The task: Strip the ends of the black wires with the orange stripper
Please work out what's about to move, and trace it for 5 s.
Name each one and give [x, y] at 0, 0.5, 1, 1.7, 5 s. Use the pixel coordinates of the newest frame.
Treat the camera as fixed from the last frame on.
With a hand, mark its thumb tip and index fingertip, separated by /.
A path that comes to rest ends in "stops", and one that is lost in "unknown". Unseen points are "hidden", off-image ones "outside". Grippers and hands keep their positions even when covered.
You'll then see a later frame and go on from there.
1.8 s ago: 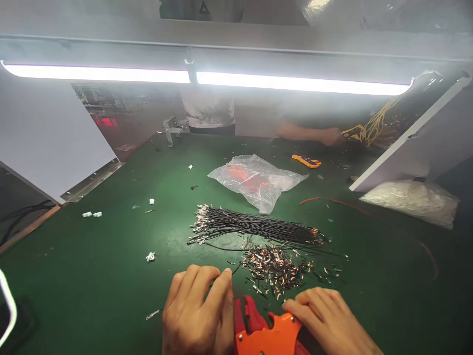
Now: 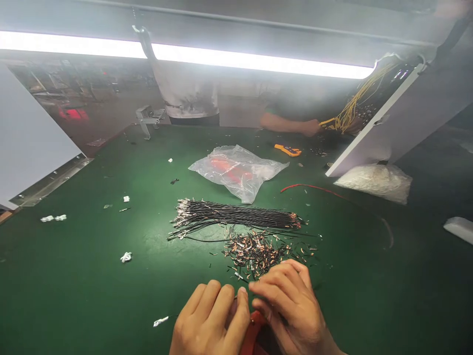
orange and red wire stripper: [255, 327] [255, 327] [248, 325] [270, 271] [244, 319]
black wire with white terminal: [239, 294] [210, 261] [206, 258] [208, 260] hidden
left hand: [232, 302]/[243, 294] [204, 272]/[207, 270] [200, 267]/[204, 270] [201, 271]/[206, 266] [222, 304]/[222, 331]
right hand: [262, 298]/[255, 291] [258, 337]/[251, 306] [266, 310]/[265, 306] [295, 317]/[273, 289] [255, 334]/[255, 296]

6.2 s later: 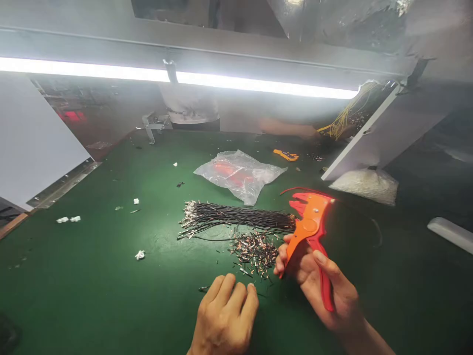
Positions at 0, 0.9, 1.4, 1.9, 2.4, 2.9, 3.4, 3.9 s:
orange and red wire stripper: [309, 232] [271, 249] [264, 254] [279, 244] [277, 279] [279, 287] [281, 289] [285, 286]
black wire with white terminal: [205, 290] [199, 311] [208, 345] [209, 306] [210, 267] [211, 270] [215, 270] [234, 266]
left hand: [245, 293]/[253, 288] [241, 295]/[246, 313] [263, 309]/[259, 340] [230, 287]/[241, 284] [209, 268]/[222, 258] [205, 273]/[225, 266] [206, 273]/[227, 272] [212, 273]/[227, 267]
right hand: [317, 249]/[294, 243] [272, 266]/[279, 241] [266, 273]/[273, 253] [283, 268]/[282, 247] [304, 335]/[262, 309] [310, 318]/[277, 338] [313, 320]/[282, 342] [302, 318]/[281, 339]

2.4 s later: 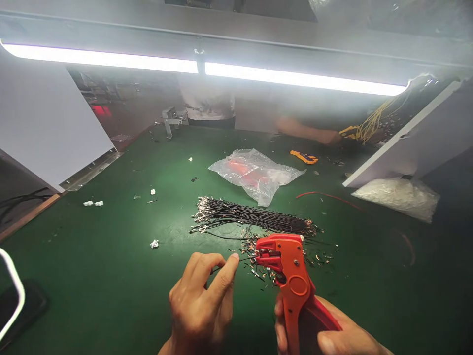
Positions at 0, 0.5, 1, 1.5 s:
orange and red wire stripper: [296, 286] [299, 295] [303, 299] [305, 295]
black wire with white terminal: [225, 264] [226, 267] [230, 268] [249, 266]
left hand: [223, 265]/[238, 257] [219, 270]/[241, 265] [221, 269]/[243, 272] [226, 270]/[243, 266]
right hand: [328, 353]/[278, 316] [339, 336]/[294, 350] [344, 340]/outside [326, 333]/[297, 351]

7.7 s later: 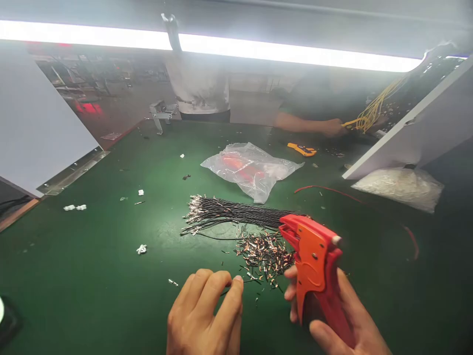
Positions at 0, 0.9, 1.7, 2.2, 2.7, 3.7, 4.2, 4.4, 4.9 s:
orange and red wire stripper: hidden [296, 275] [288, 261] [286, 257] [288, 256] [312, 253] [313, 255] [312, 257] [303, 271]
black wire with white terminal: [225, 290] [200, 305] [204, 315] [200, 317] [198, 303] [263, 292] [251, 273] stops
left hand: [227, 287]/[240, 283] [256, 313]/[271, 319] [256, 305]/[265, 330] [253, 302]/[262, 324] [251, 302]/[259, 299] [251, 293]/[262, 294] [235, 282]/[249, 273] [234, 280]/[243, 278] [236, 282]/[243, 272]

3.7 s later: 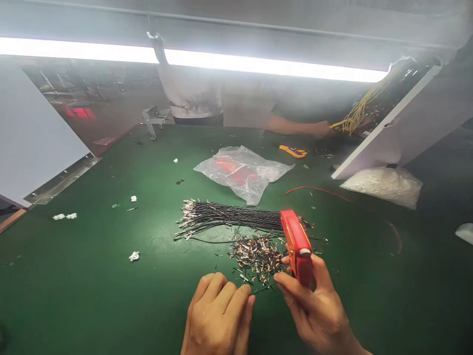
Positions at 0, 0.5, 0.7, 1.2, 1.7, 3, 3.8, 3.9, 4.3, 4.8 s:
orange and red wire stripper: [299, 252] [299, 255] [298, 257] [289, 270] [290, 263] [285, 290] [289, 294] [288, 286] [282, 286] [279, 275]
black wire with white terminal: [253, 293] [242, 275] [236, 276] [237, 275] [262, 301] [252, 289] [256, 291] [257, 291] [256, 288] [251, 281]
left hand: [242, 295]/[252, 295] [226, 285]/[240, 275] [225, 283]/[234, 281] [226, 285]/[232, 275] [247, 304]/[258, 305] [234, 297]/[246, 286] unknown
right hand: [290, 284]/[272, 279] [304, 281]/[307, 238] [305, 284]/[282, 252] [302, 310]/[268, 289] [277, 304]/[259, 263] [318, 328]/[289, 354] [309, 311]/outside [307, 303]/[291, 352] [303, 284]/outside [291, 270]/[283, 326]

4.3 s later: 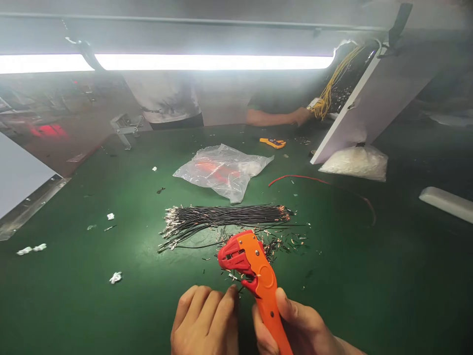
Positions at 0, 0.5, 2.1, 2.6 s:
orange and red wire stripper: [265, 281] [261, 271] [274, 263] [270, 270]
black wire with white terminal: [240, 288] [235, 282] [214, 308] [214, 308]
right hand: [282, 276]/[273, 349] [273, 263]/[265, 322] [275, 313]/[257, 293] [274, 326]/[250, 303]

